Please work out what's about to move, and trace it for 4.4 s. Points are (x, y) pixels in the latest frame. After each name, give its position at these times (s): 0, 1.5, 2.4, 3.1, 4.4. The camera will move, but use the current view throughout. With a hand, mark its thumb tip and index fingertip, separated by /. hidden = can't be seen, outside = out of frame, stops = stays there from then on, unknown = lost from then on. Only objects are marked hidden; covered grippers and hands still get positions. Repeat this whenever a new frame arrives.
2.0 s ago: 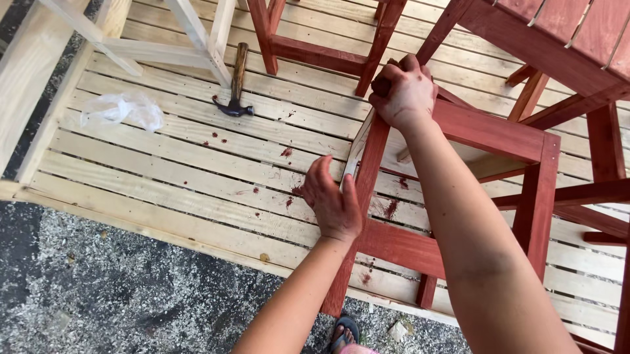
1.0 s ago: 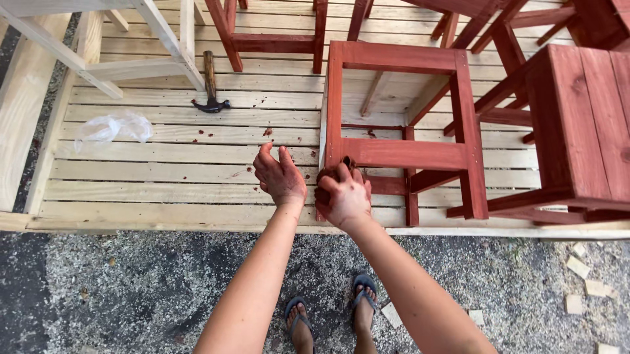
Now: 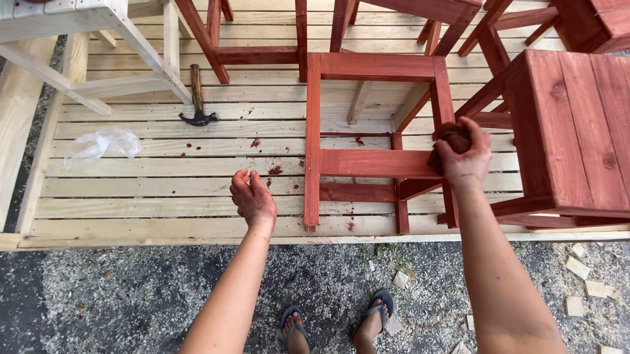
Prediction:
red-stained rag: (448, 145) (303, 190) (334, 104) (307, 64) (330, 249)
left hand: (255, 174)/(247, 172) (242, 186)/(236, 183) (219, 167)/(214, 166) (218, 148)/(222, 149) (256, 184)/(256, 184)
right hand: (437, 144)/(456, 122) (298, 212)/(291, 193) (328, 107)/(332, 82) (306, 81)/(307, 61) (328, 267)/(324, 243)

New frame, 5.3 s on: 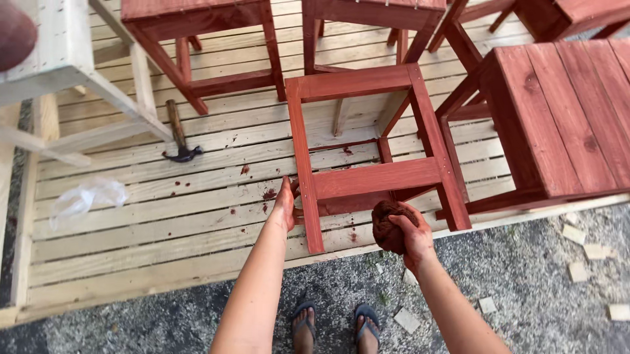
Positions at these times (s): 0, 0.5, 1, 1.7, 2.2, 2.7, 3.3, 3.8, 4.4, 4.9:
partly red-stained wooden stool: (366, 149) (360, 153) (291, 159) (316, 155) (362, 163) stops
red-stained rag: (391, 226) (390, 216) (331, 229) (402, 237) (501, 241) (445, 204) (404, 91) (407, 99) (465, 234) (426, 115)
left hand: (285, 175)/(303, 179) (291, 173)/(306, 181) (209, 174)/(229, 180) (310, 200)/(311, 156) (376, 202)/(373, 174) (359, 170)/(340, 152) (366, 176)/(350, 151) (361, 173)/(343, 152) (364, 166)/(346, 147) (365, 168)/(346, 150)
right hand: (394, 218)/(397, 202) (393, 208)/(412, 189) (330, 224)/(347, 193) (406, 226)/(407, 203) (490, 242)/(509, 214) (432, 207)/(440, 192) (397, 95)/(402, 80) (402, 100)/(406, 90) (457, 241)/(458, 215) (421, 124)/(424, 109)

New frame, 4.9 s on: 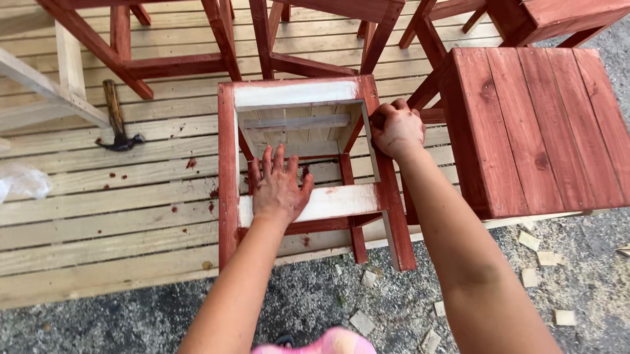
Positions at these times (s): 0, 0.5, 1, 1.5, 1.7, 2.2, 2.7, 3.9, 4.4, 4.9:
red-stained rag: (380, 122) (402, 217) (368, 82) (392, 207) (407, 262) (403, 225) (367, 106) (393, 225) (407, 219) (376, 104)
left hand: (310, 175)/(292, 154) (310, 176)/(295, 155) (308, 177)/(290, 157) (308, 171)/(289, 151) (306, 170)/(289, 146) (309, 175)/(292, 149) (302, 180)/(282, 156) (301, 164)/(284, 141) (276, 153)/(264, 133) (242, 136)/(221, 115)
right hand: (374, 131)/(379, 115) (394, 220)/(392, 203) (361, 88)/(366, 74) (385, 214)/(387, 194) (397, 267)/(397, 251) (391, 223)/(399, 216) (359, 111)/(368, 101) (381, 225)/(390, 215) (391, 227)/(407, 207) (364, 102)/(379, 93)

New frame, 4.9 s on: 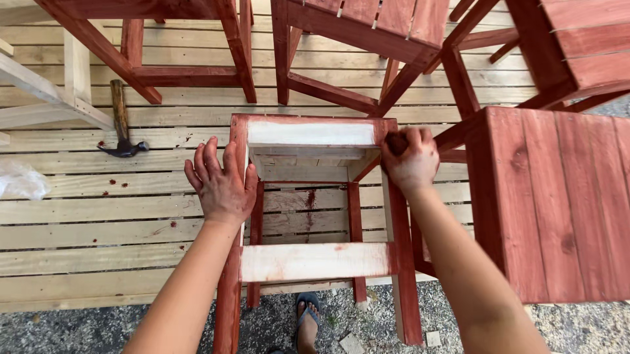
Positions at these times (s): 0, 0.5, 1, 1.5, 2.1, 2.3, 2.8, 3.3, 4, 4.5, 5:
red-stained rag: (396, 145) (399, 113) (264, 137) (362, 124) (287, 135) (384, 134) (242, 142) (377, 128) (398, 124) (216, 138) (416, 121)
left hand: (252, 168)/(231, 144) (254, 170)/(231, 147) (254, 177)/(214, 144) (254, 175)/(217, 143) (254, 178)/(215, 145) (254, 177)/(219, 144) (251, 178)/(212, 147) (255, 178)/(221, 144) (255, 176)/(219, 144) (255, 173)/(216, 148) (257, 174)/(221, 144)
right hand: (383, 141)/(401, 134) (386, 112)/(398, 103) (255, 139)/(257, 119) (344, 133)/(361, 111) (282, 151)/(283, 118) (373, 140)/(388, 124) (237, 153)/(241, 135) (363, 136)/(377, 118) (384, 129)/(400, 114) (216, 147)/(216, 124) (404, 121)/(421, 119)

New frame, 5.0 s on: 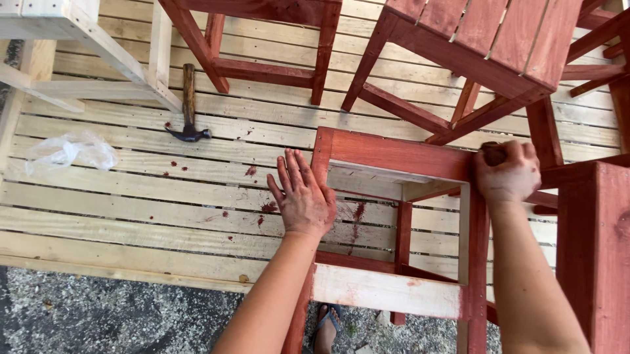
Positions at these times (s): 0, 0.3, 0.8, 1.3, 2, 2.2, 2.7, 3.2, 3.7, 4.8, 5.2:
red-stained rag: (493, 154) (324, 136) (463, 159) (297, 140) (411, 148) (302, 138) (461, 167) (293, 152) (473, 161) (471, 152) (293, 140)
right hand: (480, 153)/(500, 153) (313, 139)/(318, 129) (452, 157)/(471, 146) (294, 146)/(301, 129) (400, 154)/(419, 131) (295, 141)/(299, 122) (445, 173)/(458, 157) (282, 167)/(291, 143) (459, 149)/(483, 148) (453, 155)/(472, 149) (291, 153)/(285, 129)

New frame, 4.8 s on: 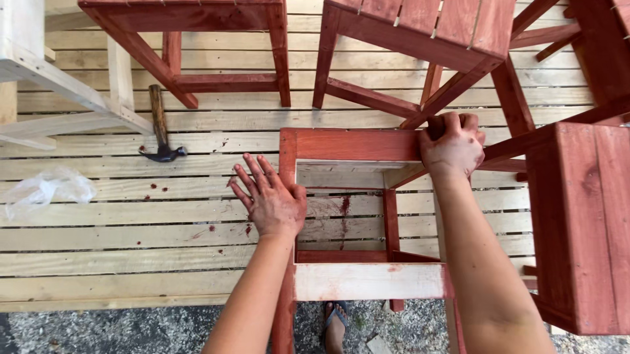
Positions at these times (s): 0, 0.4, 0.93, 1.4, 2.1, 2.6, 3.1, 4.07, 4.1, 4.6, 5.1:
red-stained rag: (438, 128) (261, 142) (425, 121) (448, 201) (480, 338) (310, 242) (408, 231) (432, 233) (423, 232) (343, 240) (339, 241)
left hand: (294, 186)/(255, 157) (296, 184)/(258, 157) (288, 185)/(243, 156) (287, 173)/(243, 143) (310, 214)/(284, 180) (235, 234)/(210, 219) (291, 249)/(260, 233) (290, 256)/(263, 234) (291, 256)/(263, 234) (282, 260)/(252, 237) (283, 261)/(252, 238)
right hand: (421, 134)/(438, 124) (261, 155)/(252, 133) (415, 130)/(423, 115) (435, 208)/(445, 192) (465, 329)/(482, 318) (297, 244)/(307, 229) (397, 236)/(408, 220) (413, 231)/(428, 225) (408, 230)/(422, 226) (336, 263)/(339, 236) (324, 252)/(334, 232)

